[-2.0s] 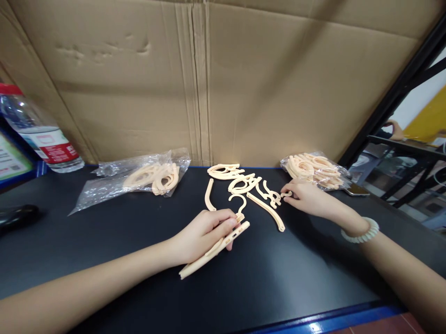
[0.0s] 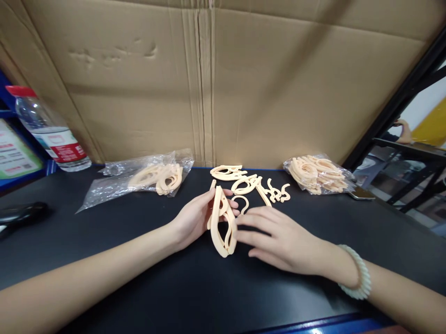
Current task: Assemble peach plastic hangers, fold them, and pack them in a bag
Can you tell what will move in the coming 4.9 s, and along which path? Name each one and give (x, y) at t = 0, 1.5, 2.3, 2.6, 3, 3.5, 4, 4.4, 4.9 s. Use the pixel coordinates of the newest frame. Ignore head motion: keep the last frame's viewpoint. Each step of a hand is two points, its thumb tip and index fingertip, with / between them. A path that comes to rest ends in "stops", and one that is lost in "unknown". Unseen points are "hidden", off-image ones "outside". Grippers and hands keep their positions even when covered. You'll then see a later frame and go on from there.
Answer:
peach folding hanger body: (218, 223) (229, 216) (222, 218) (221, 218) (221, 219) (221, 219) (221, 219) (221, 221) (226, 224)
curved peach hanger arm: hidden (284, 202) (294, 191) (256, 195) (261, 193) (258, 197) (256, 204) (260, 203) (261, 193)
left hand: (218, 189)/(232, 194) (241, 207)/(245, 216) (233, 193)/(232, 215) (232, 194)/(232, 216) (231, 194)/(232, 216) (231, 194)/(232, 216) (232, 195)/(232, 217) (232, 197)/(233, 218) (240, 208)/(239, 224)
right hand: (252, 247)/(235, 236) (260, 217)/(262, 226) (276, 207)/(260, 208) (260, 223)/(247, 217) (263, 221)/(246, 219) (266, 224)/(247, 229) (258, 224)/(254, 223) (260, 222)/(252, 217) (255, 248)/(235, 244)

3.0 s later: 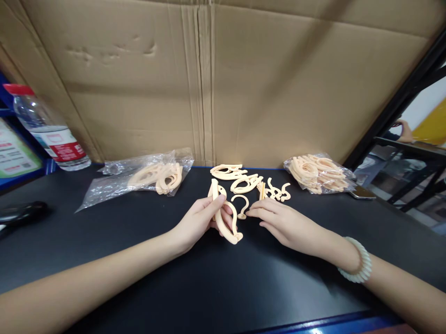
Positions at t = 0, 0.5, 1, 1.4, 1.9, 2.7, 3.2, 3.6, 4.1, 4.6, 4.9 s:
peach folding hanger body: (221, 218) (221, 218) (221, 218) (221, 220) (226, 223) (224, 233) (222, 228) (225, 224) (237, 216) (236, 217) (240, 221)
curved peach hanger arm: (261, 192) (258, 196) (256, 203) (260, 202) stops
small peach hanger clip arm: hidden hidden hidden hidden hidden hidden (271, 225) (270, 230) (272, 231) (270, 240) (266, 238)
peach hanger hook: hidden hidden hidden hidden hidden (252, 253) (240, 284) (241, 268) (235, 253) (218, 252) (218, 257)
left hand: (231, 193)/(232, 216) (231, 194)/(232, 216) (231, 194)/(232, 216) (232, 197)/(233, 218) (240, 207)/(238, 223) (239, 211)/(240, 223) (240, 214)/(237, 216) (233, 218)/(237, 211) (236, 221)/(239, 215) (232, 219)/(236, 215) (234, 222)/(230, 228)
right hand: (263, 221)/(246, 219) (266, 223)/(247, 228) (258, 223)/(254, 222) (260, 221)/(252, 216) (255, 248)/(235, 243) (260, 231)/(239, 212) (259, 210)/(252, 205) (255, 211)/(251, 208) (256, 213)/(255, 225) (252, 225)/(253, 239) (251, 229)/(255, 242)

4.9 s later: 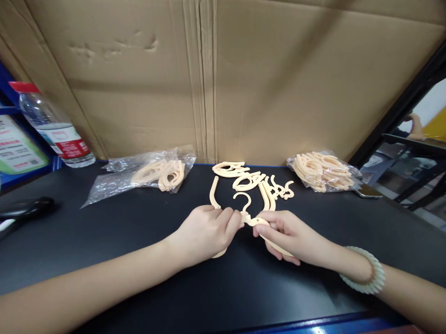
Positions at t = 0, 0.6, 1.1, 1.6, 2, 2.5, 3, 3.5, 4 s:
peach folding hanger body: (242, 218) (241, 219) (224, 223) (221, 225) (210, 232) (215, 229) (225, 219) (231, 218) (234, 223)
small peach hanger clip arm: (268, 236) (261, 223) (306, 172) (280, 182) (284, 181) stops
peach hanger hook: (220, 253) (221, 259) (215, 260) (217, 258) (227, 243) (237, 223) (265, 237) (274, 204) (275, 207)
left hand: (236, 220)/(232, 225) (236, 221)/(228, 230) (235, 212)/(232, 227) (236, 209)/(232, 225) (235, 203)/(227, 213) (225, 193)/(219, 209) (220, 190)/(214, 200) (221, 198)/(222, 191) (230, 212)/(239, 197)
right hand: (253, 227)/(257, 239) (257, 228)/(270, 244) (303, 175)/(291, 172) (297, 193)/(272, 190) (274, 202)/(258, 202) (254, 260)/(231, 254) (252, 241)/(254, 234) (261, 224)/(261, 230) (257, 229)/(262, 235)

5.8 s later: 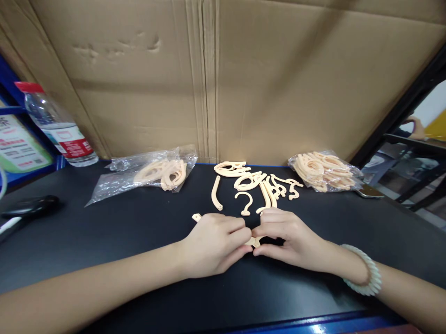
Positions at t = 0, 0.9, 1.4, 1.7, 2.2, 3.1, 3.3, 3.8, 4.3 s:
peach folding hanger body: (223, 232) (214, 217) (203, 205) (204, 201) (209, 191) stops
peach hanger hook: (262, 216) (268, 221) (267, 217) (266, 208) (253, 203) stops
left hand: (250, 246)/(243, 249) (241, 233)/(232, 234) (217, 219)/(224, 215) (224, 213)/(215, 210) (215, 213)/(212, 212) (226, 217)/(225, 220) stops
right hand: (254, 254)/(253, 247) (258, 228)/(253, 230) (259, 225)/(254, 225) (263, 215)/(253, 209) (259, 215)/(249, 203) (288, 194)/(283, 179) (283, 196)/(278, 180) (284, 198)/(277, 184) (278, 195)/(271, 187)

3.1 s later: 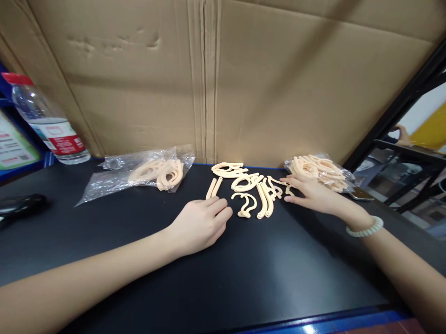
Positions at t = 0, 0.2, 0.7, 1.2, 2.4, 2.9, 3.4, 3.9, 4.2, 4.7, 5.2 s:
folded peach plastic hanger: (246, 182) (246, 182) (246, 182) (246, 182) (240, 169) (249, 204) (241, 224) (237, 219) (238, 213) (246, 232) (229, 245)
small peach hanger clip arm: hidden hidden hidden hidden hidden hidden hidden hidden (253, 185) (286, 192) (279, 220)
left hand: (224, 217)/(223, 220) (226, 219)/(224, 221) (226, 219)/(224, 222) (226, 219)/(224, 223) (235, 241)/(234, 244) (231, 223)/(235, 215) (234, 220)/(234, 219) (226, 212)/(227, 213) (227, 216)/(226, 216) (247, 269)/(250, 230) (238, 223)/(240, 220)
right hand: (285, 195)/(280, 181) (281, 197)/(276, 181) (282, 200)/(275, 185) (276, 196)/(269, 188) (256, 168)/(252, 161) (263, 186)/(257, 183) (256, 209)/(251, 202) (259, 225)/(262, 231) (267, 188)/(268, 196) (260, 195)/(266, 198) (249, 216)/(245, 216)

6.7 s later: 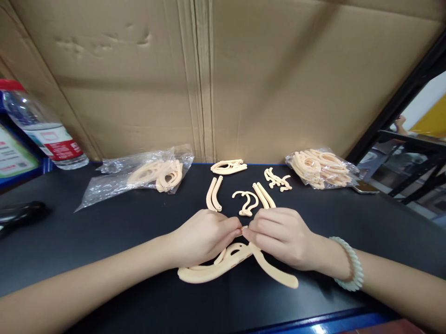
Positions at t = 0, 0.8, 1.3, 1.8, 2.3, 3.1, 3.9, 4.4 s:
folded peach plastic hanger: (219, 257) (220, 252) (219, 243) (229, 237) (230, 216) (240, 216) (236, 206) (239, 210)
small peach hanger clip arm: (272, 269) (279, 198) (281, 179) (284, 175) stops
left hand: (240, 230)/(231, 244) (240, 223)/(232, 239) (240, 218)/(236, 236) (242, 209)/(244, 206) (228, 198)/(230, 194) (243, 207)/(238, 216) (229, 196)/(226, 204) (233, 199)/(231, 217)

